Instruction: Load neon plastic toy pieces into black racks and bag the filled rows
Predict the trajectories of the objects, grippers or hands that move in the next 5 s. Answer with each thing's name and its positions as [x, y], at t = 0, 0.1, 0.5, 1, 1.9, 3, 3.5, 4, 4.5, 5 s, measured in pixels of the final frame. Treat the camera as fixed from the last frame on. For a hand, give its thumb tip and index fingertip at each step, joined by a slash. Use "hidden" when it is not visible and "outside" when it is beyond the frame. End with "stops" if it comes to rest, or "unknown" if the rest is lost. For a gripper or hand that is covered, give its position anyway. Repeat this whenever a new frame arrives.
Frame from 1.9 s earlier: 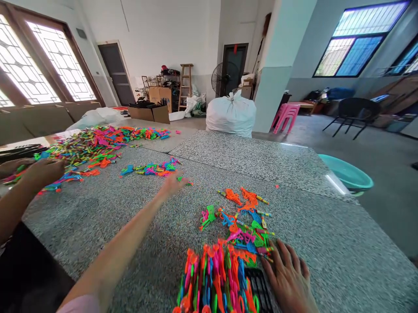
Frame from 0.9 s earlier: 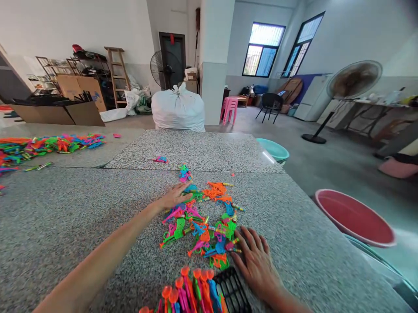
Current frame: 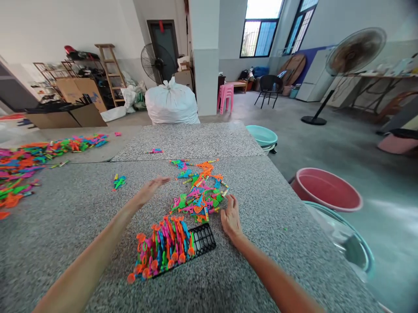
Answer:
blue plastic toy gun: hidden hidden [215, 210] [227, 216] [187, 230] [195, 239] stops
orange and blue toy gun: hidden hidden hidden [228, 236] [228, 236] [267, 307] [265, 284] [264, 256] stops
left hand: [161, 178]/[173, 181] [141, 189]/[160, 186] [196, 258]/[196, 240] [194, 274]/[195, 249] [197, 272]/[200, 251] [251, 301]/[243, 284] [248, 278]/[254, 269] [248, 255]/[257, 245] unknown
right hand: [225, 212]/[224, 195] [220, 215]/[213, 197] [220, 217]/[211, 209] [227, 223]/[228, 219] [190, 238]/[187, 234] outside/[247, 290] [254, 273]/[263, 282] [253, 248]/[261, 261] stops

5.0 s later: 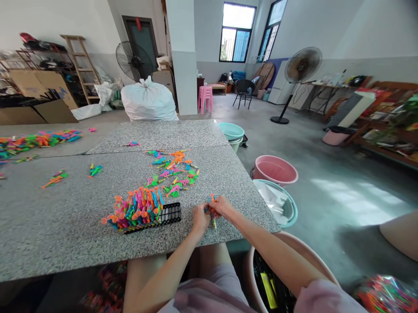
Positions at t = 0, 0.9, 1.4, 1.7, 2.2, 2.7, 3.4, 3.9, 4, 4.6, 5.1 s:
orange and blue toy gun: [212, 209] [203, 208] [204, 206] [205, 207] [188, 214] [188, 214] [165, 212] [163, 208] [162, 203] [162, 203] hidden
pink and green toy gun: hidden hidden hidden hidden hidden hidden hidden hidden [182, 184] [184, 180] [169, 197]
left hand: [215, 205]/[212, 201] [203, 201]/[204, 203] [208, 204]/[201, 206] [211, 207]/[206, 209] [196, 213]/[191, 215] [192, 217]/[188, 214] [157, 217]/[164, 207] [162, 215]/[166, 208] stops
right hand: [207, 206]/[211, 210] [210, 210]/[214, 206] [207, 215]/[207, 213] [209, 215]/[208, 213] [194, 225]/[197, 224] [190, 229]/[195, 227] [167, 222]/[167, 219] [168, 218]/[166, 211] [175, 203]/[170, 195] [186, 183]/[181, 184] [167, 203]/[165, 199]

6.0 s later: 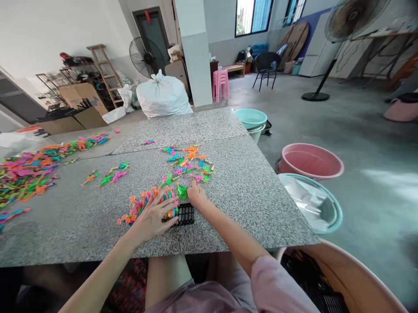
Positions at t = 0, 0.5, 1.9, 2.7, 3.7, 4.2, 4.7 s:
green and orange toy gun: [183, 190] [182, 210] hidden hidden hidden hidden hidden
green and pink toy gun: [199, 177] [199, 177] [185, 200] hidden hidden hidden hidden
green plastic toy gun: [208, 170] [208, 170] [208, 170] [205, 173] [177, 210] [178, 204] [178, 204]
orange and blue toy gun: hidden [201, 162] [201, 162] [201, 162] [201, 162] [200, 162] [203, 194]
left hand: [176, 219]/[178, 210] [175, 218]/[178, 212] [178, 217]/[179, 211] [177, 220]/[182, 211] [176, 214]/[183, 200] [179, 211]/[182, 203] [183, 212]/[182, 194]
right hand: [191, 194]/[188, 192] [181, 223]/[183, 218] [183, 204]/[183, 201] [205, 180]/[201, 176] [182, 217]/[178, 196] [208, 165]/[205, 158] [201, 209]/[202, 208]

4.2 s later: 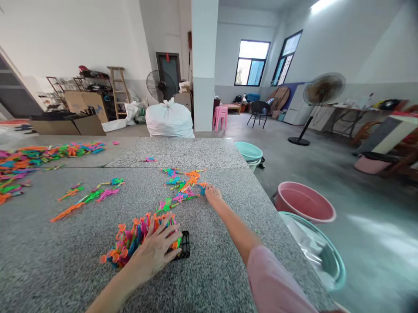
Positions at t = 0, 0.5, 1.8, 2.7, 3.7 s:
orange and blue toy gun: [204, 189] [212, 230] [231, 248] [231, 249] [230, 261]
left hand: [177, 247]/[182, 236] [188, 251]/[187, 227] [231, 254]/[231, 259] [235, 252]/[229, 246] [238, 267]/[229, 262]
right hand: [211, 193]/[208, 184] [206, 248]/[206, 246] [227, 249]/[231, 258] [230, 251]/[235, 262] [229, 274]/[236, 283]

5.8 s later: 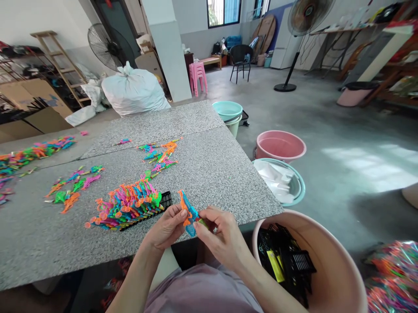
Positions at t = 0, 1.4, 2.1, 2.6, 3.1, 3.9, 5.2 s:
orange and blue toy gun: [189, 214] [197, 200] [177, 182] [163, 191] [163, 193] hidden hidden
pink and blue toy gun: hidden [163, 165] [163, 165] [163, 165] [163, 165] [178, 180] [169, 201]
left hand: [189, 212]/[190, 218] [151, 191]/[156, 186] [155, 195]/[156, 187] [154, 194]/[157, 181] [156, 196]/[161, 187] [156, 196]/[163, 191] [156, 194]/[162, 187]
right hand: [196, 223]/[207, 238] [200, 202]/[201, 205] [175, 191]/[173, 186] [161, 194]/[159, 192] [163, 194]/[159, 193] [187, 177]/[183, 178] [171, 208]/[167, 204]

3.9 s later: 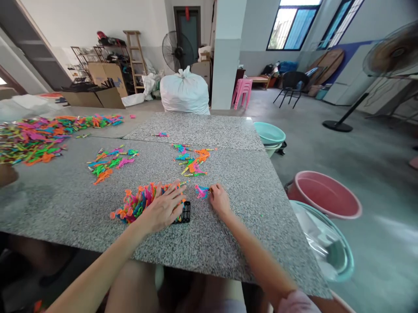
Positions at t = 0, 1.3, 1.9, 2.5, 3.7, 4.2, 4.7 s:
pink and blue toy gun: [202, 191] [189, 213] [186, 210] hidden hidden hidden hidden
pink and green toy gun: hidden hidden [193, 171] [193, 171] [201, 181] [178, 204] [173, 202]
left hand: [181, 206]/[188, 201] [182, 204]/[189, 196] [183, 201]/[187, 200] [175, 221]/[176, 214] [170, 222]/[173, 218] stops
right hand: [212, 192]/[208, 191] [188, 221]/[186, 215] [184, 214]/[184, 210] [199, 181]/[197, 173] [207, 194]/[207, 193] [174, 206]/[173, 209] [171, 205]/[169, 203]

